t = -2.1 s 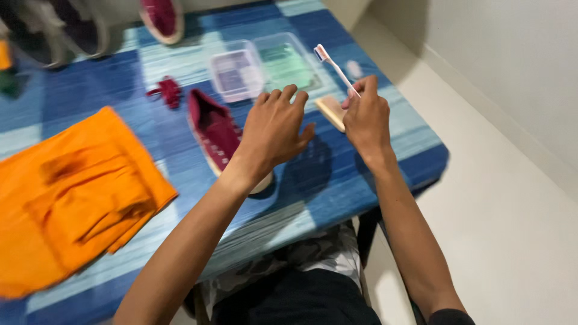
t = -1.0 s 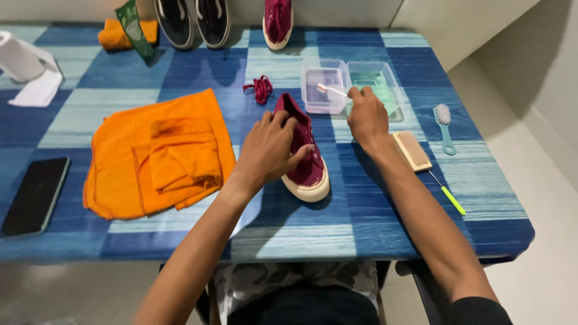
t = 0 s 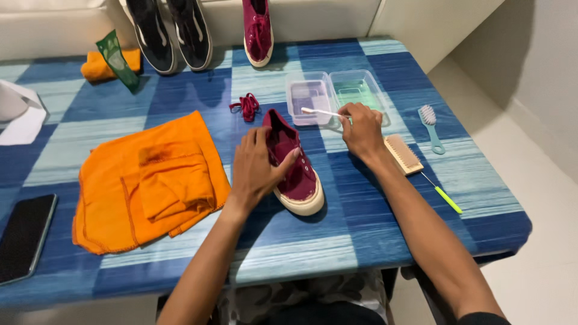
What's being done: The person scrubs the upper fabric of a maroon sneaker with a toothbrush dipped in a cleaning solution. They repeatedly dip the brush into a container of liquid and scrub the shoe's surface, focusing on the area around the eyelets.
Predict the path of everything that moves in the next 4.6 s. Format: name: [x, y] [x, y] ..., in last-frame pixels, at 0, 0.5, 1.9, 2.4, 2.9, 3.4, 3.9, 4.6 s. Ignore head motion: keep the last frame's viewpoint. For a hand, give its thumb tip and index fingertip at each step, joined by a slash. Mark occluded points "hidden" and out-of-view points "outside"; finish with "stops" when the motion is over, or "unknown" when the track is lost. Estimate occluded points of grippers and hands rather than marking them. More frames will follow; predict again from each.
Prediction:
white toothbrush: [331, 114] [329, 114] [326, 129] [325, 137] [330, 136] [320, 148] [318, 151] [326, 145]
unlaced maroon sneaker: [292, 162] [292, 163] [278, 151] [291, 160] [312, 146] [313, 142] [308, 139] [310, 137]
left hand: [299, 156]/[270, 131] [295, 156]/[268, 134] [294, 183]/[268, 150] [285, 187]/[270, 159] [303, 176]/[292, 149] [304, 175]/[288, 150] [305, 168]/[284, 150] [306, 168]/[283, 153]
right hand: [342, 118]/[341, 114] [339, 117]/[337, 115] [330, 127]/[328, 131] [319, 136]/[321, 139] [325, 136]/[336, 134] [322, 148]/[330, 143] [318, 153]/[311, 149] [323, 152]/[324, 152]

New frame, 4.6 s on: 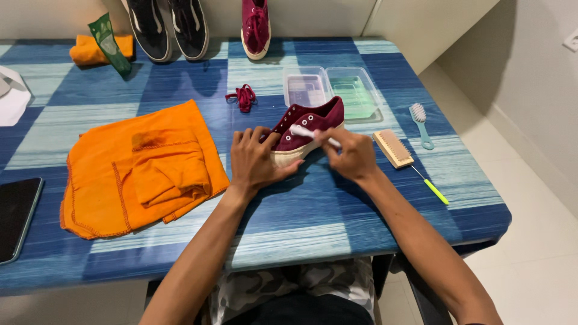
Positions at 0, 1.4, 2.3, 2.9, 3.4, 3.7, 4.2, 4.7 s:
white toothbrush: [321, 137] [317, 139] [314, 150] [314, 145] [312, 149] [311, 154] [312, 154] [314, 149]
left hand: [300, 160]/[278, 144] [299, 163]/[276, 142] [298, 168]/[277, 141] [297, 168]/[278, 138] [297, 168]/[282, 125] stops
right hand: [318, 144]/[319, 144] [314, 147]/[313, 145] [311, 152]/[310, 150] [315, 146]/[314, 142] [314, 149]/[312, 147] [309, 155]/[307, 152] [312, 153]/[308, 151] [313, 149]/[311, 145]

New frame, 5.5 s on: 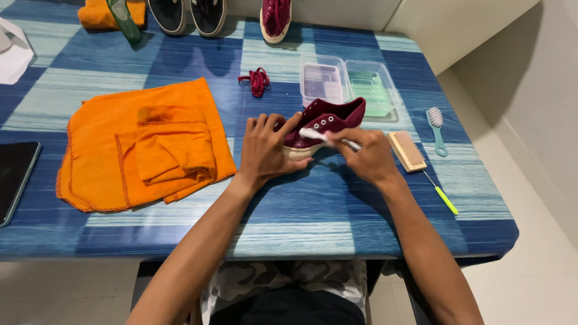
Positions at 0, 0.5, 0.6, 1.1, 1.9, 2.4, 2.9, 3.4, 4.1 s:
right hand: [329, 141]/[328, 138] [328, 144]/[326, 142] [326, 146]/[324, 142] [327, 143]/[325, 139] [329, 146]/[327, 142] [325, 151]/[323, 146] [323, 154]/[321, 148] [339, 150]/[337, 146] [329, 146]/[327, 139]

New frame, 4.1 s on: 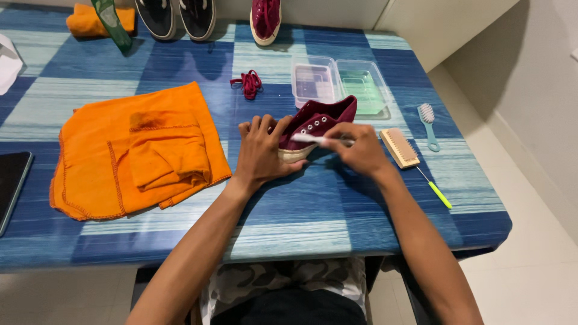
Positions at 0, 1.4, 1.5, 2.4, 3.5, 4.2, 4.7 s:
white toothbrush: [324, 140] [323, 145] [326, 140] [352, 88] [333, 96] [330, 92] [313, 120]
left hand: [301, 166]/[291, 119] [301, 165]/[291, 119] [303, 164]/[291, 120] [303, 163]/[295, 118] [293, 161]/[298, 120] [291, 161]/[292, 117] [301, 154]/[287, 119]
right hand: [323, 146]/[321, 138] [320, 148]/[319, 147] [321, 143]/[322, 143] [353, 93]/[351, 84] [336, 97]/[332, 93] [332, 100]/[328, 90] [317, 125]/[315, 118]

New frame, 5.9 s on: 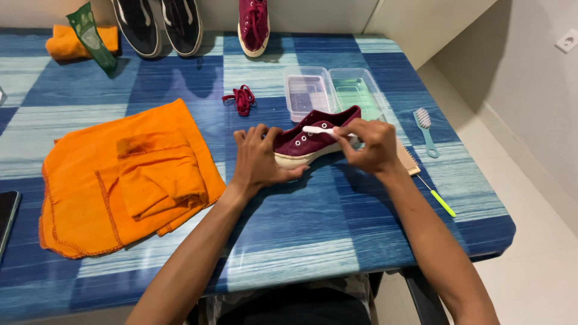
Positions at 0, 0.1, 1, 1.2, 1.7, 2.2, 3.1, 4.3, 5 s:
white toothbrush: [333, 132] [333, 136] [335, 134] [337, 133] [331, 140] [327, 148] [326, 149] [327, 145] [321, 153]
right hand: [332, 138]/[336, 140] [331, 138]/[337, 140] [338, 132]/[343, 136] [334, 139]/[340, 139] [330, 146]/[336, 147] [330, 148]/[335, 151] [325, 152]/[332, 155] [328, 147]/[333, 151] [322, 156]/[326, 158]

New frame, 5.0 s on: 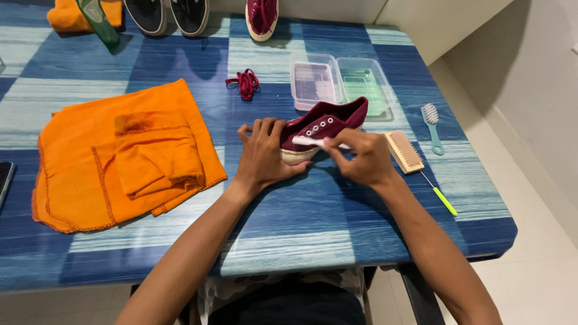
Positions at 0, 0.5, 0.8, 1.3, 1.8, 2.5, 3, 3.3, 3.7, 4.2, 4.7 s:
white toothbrush: [324, 143] [323, 151] [326, 148] [337, 139] [327, 142] [334, 138] [350, 124] [338, 131] [345, 127] [358, 119] [347, 127]
left hand: [305, 166]/[287, 126] [305, 168]/[287, 126] [305, 168]/[287, 127] [305, 164]/[287, 126] [305, 167]/[287, 126] [307, 166]/[286, 128] [306, 166]/[286, 127] [306, 165]/[286, 128] [306, 165]/[286, 127] [306, 167]/[287, 127] [307, 163]/[299, 126]
right hand: [324, 146]/[328, 148] [323, 153]/[329, 150] [324, 150]/[332, 148] [335, 144]/[341, 139] [326, 144]/[332, 145] [330, 136]/[337, 144] [345, 125]/[350, 132] [338, 130]/[344, 136] [340, 130]/[345, 134] [348, 121]/[358, 126] [345, 122]/[354, 130]

